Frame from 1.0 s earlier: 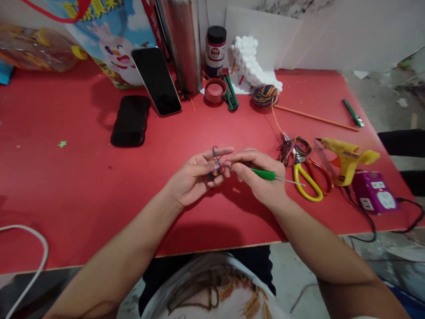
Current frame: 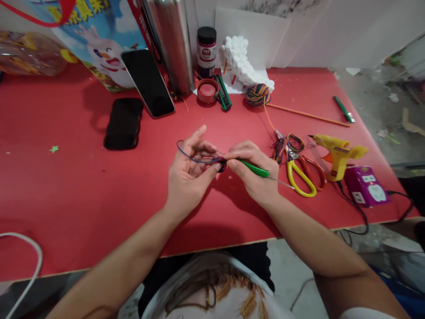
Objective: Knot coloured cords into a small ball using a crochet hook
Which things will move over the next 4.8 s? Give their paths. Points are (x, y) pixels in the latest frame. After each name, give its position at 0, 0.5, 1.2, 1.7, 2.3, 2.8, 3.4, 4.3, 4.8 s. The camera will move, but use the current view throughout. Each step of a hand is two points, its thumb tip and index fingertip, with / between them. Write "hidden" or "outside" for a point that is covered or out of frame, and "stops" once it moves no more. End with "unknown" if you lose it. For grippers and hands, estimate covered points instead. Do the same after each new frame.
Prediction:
green-handled crochet hook: (256, 169) (253, 161) (251, 163) (250, 164) (255, 169) (242, 178) (250, 169) (248, 171) (219, 184)
small knotted ball of coloured cord: (220, 164) (223, 159) (222, 159) (220, 161) (217, 162) (214, 164) (215, 166) (215, 167) (207, 168)
left hand: (228, 164)/(210, 129) (214, 154)/(212, 155) (216, 160)/(224, 160) (217, 155)/(220, 149) (221, 159)/(215, 142) (217, 158)/(207, 137) (223, 162)/(212, 138) (220, 158)/(214, 143) (212, 158)/(209, 142)
right hand: (226, 162)/(223, 159) (230, 154)/(227, 151) (228, 155)/(225, 154) (226, 158)/(223, 156) (232, 158)/(222, 155) (221, 165)/(214, 161) (225, 161)/(222, 158) (225, 161)/(221, 157) (219, 168)/(219, 143)

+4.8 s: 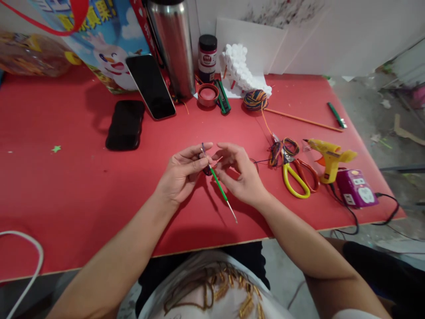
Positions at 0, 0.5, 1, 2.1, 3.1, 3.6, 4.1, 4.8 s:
green-handled crochet hook: (218, 184) (196, 214) (201, 196) (213, 198) (197, 200) (187, 203) (173, 209) (127, 248)
small knotted ball of coloured cord: (207, 169) (191, 178) (191, 180) (200, 182) (191, 182) (181, 181) (168, 181) (128, 203)
scissors with yellow and red handles: (293, 169) (293, 169) (293, 169) (293, 169) (291, 168) hidden hidden (245, 177)
left hand: (212, 160)/(209, 145) (196, 171)/(194, 156) (198, 169)/(193, 161) (206, 174)/(202, 176) (200, 176)/(195, 175) (191, 174)/(186, 172) (179, 174)/(177, 171) (144, 187)/(145, 189)
right hand: (218, 169)/(219, 146) (222, 162)/(218, 165) (197, 190)/(196, 173) (227, 153)/(228, 155) (298, 179)/(300, 165) unknown

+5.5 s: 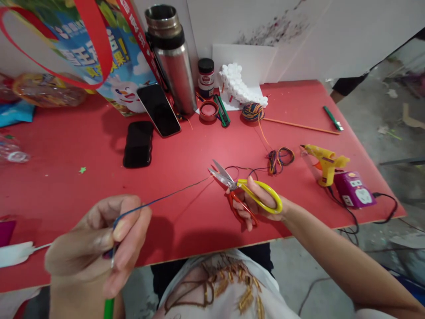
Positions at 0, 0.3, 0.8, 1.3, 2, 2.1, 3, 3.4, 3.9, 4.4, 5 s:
green-handled crochet hook: (109, 307) (118, 290) (171, 226) (167, 221) (165, 222) (165, 222) (165, 219) (196, 181) (235, 194) (241, 185) (239, 187)
small knotted ball of coloured cord: (112, 248) (116, 234) (165, 205) (162, 200) (160, 202) (161, 202) (158, 201) (179, 173) (211, 183) (215, 183) (211, 182)
scissors with yellow and red handles: (243, 191) (248, 182) (264, 163) (265, 164) (266, 165) (266, 165) (266, 185) (275, 190) stops
left hand: (114, 237)/(118, 234) (123, 222)/(122, 220) (177, 199)/(174, 199) (172, 195)/(170, 193) (172, 197)/(168, 196) (172, 196)/(168, 196) (169, 195)/(163, 192) (181, 163)/(179, 163) (215, 172)/(211, 172) (219, 182)/(215, 172) (214, 179)/(206, 163)
right hand: (244, 175)/(230, 195) (248, 171)/(239, 188) (272, 157)/(252, 158) (274, 156)/(255, 160) (272, 158)/(257, 163) (271, 158)/(256, 163) (256, 190)/(258, 178) (279, 192)/(269, 180) (223, 189)/(216, 179) (228, 185)/(224, 177) (225, 186)/(221, 179)

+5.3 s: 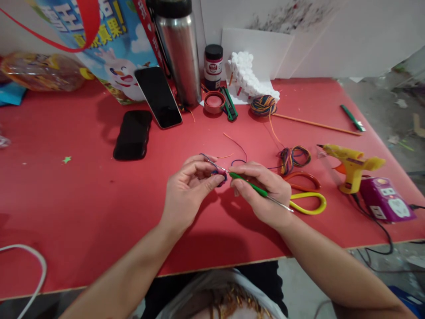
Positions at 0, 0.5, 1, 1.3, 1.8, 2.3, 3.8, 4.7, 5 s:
green-handled crochet hook: (251, 184) (249, 181) (253, 179) (249, 185) (245, 185) (244, 187) (243, 191) (258, 193) (262, 190)
small knotted ball of coloured cord: (220, 178) (222, 174) (226, 173) (221, 179) (216, 178) (215, 182) (217, 179) (197, 189) (196, 189)
left hand: (225, 177)/(219, 173) (225, 173)/(225, 177) (224, 177)/(225, 171) (222, 173)/(223, 166) (219, 171)/(211, 156) (219, 173)/(214, 156) (221, 176)/(212, 151) (203, 180)/(216, 157) (202, 182)/(219, 160)
right hand: (234, 182)/(228, 173) (234, 179)/(229, 169) (237, 175)/(232, 167) (232, 181)/(225, 173) (229, 181)/(222, 174) (227, 185)/(222, 174) (226, 186)/(222, 177) (235, 192)/(229, 184) (240, 194)/(233, 185)

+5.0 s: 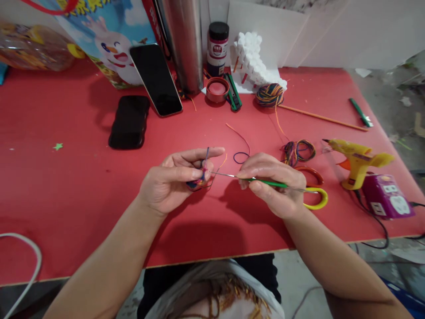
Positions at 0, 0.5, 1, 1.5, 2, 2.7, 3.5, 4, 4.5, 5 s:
green-handled crochet hook: (269, 183) (268, 179) (267, 180) (267, 180) (268, 179) (249, 185) (250, 189) (247, 180) (253, 184) (255, 183)
small knotted ball of coloured cord: (197, 181) (208, 175) (212, 175) (211, 174) (213, 174) (220, 176) (212, 180) (210, 178) (207, 176) (205, 177)
left hand: (204, 173)/(222, 151) (214, 167)/(213, 139) (218, 169)/(215, 140) (217, 168)/(213, 139) (219, 170)/(215, 141) (221, 165)/(218, 144) (220, 167)/(216, 143) (218, 165)/(214, 142) (215, 164)/(212, 139) (214, 164)/(213, 140)
right hand: (245, 187)/(239, 177) (247, 181)/(241, 172) (247, 180)/(242, 171) (248, 180)/(242, 170) (248, 179)/(242, 169) (230, 181)/(223, 171) (229, 182)/(220, 175) (229, 182)/(229, 169) (233, 183)/(229, 174) (235, 181)/(230, 174)

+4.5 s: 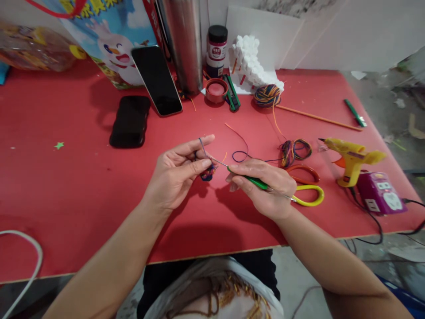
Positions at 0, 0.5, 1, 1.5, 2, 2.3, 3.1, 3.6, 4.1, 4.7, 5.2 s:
green-handled crochet hook: (251, 179) (253, 178) (258, 180) (264, 178) (259, 163) (258, 163) (274, 150) (376, 130) (242, 157) (242, 161) (242, 163)
small knotted ball of coloured cord: (207, 173) (205, 173) (200, 174) (202, 176) (214, 170) (214, 169) (218, 179) (215, 173) (215, 164) (220, 165) (217, 167)
left hand: (214, 161)/(212, 137) (214, 161)/(213, 138) (212, 164)/(216, 145) (215, 169)/(220, 148) (220, 170)/(218, 138) (220, 168)/(217, 138) (228, 174)/(225, 152) (224, 170)/(220, 147) (221, 163)/(216, 146) (219, 162)/(215, 159) (214, 163)/(213, 161)
right hand: (232, 179)/(228, 170) (234, 178)/(229, 170) (240, 180)/(235, 172) (246, 181)/(246, 172) (247, 163)/(246, 158) (247, 162)/(246, 157) (264, 147)/(263, 142) (370, 115)/(380, 110) (218, 171)/(218, 152) (220, 165)/(223, 160) (225, 165)/(223, 168)

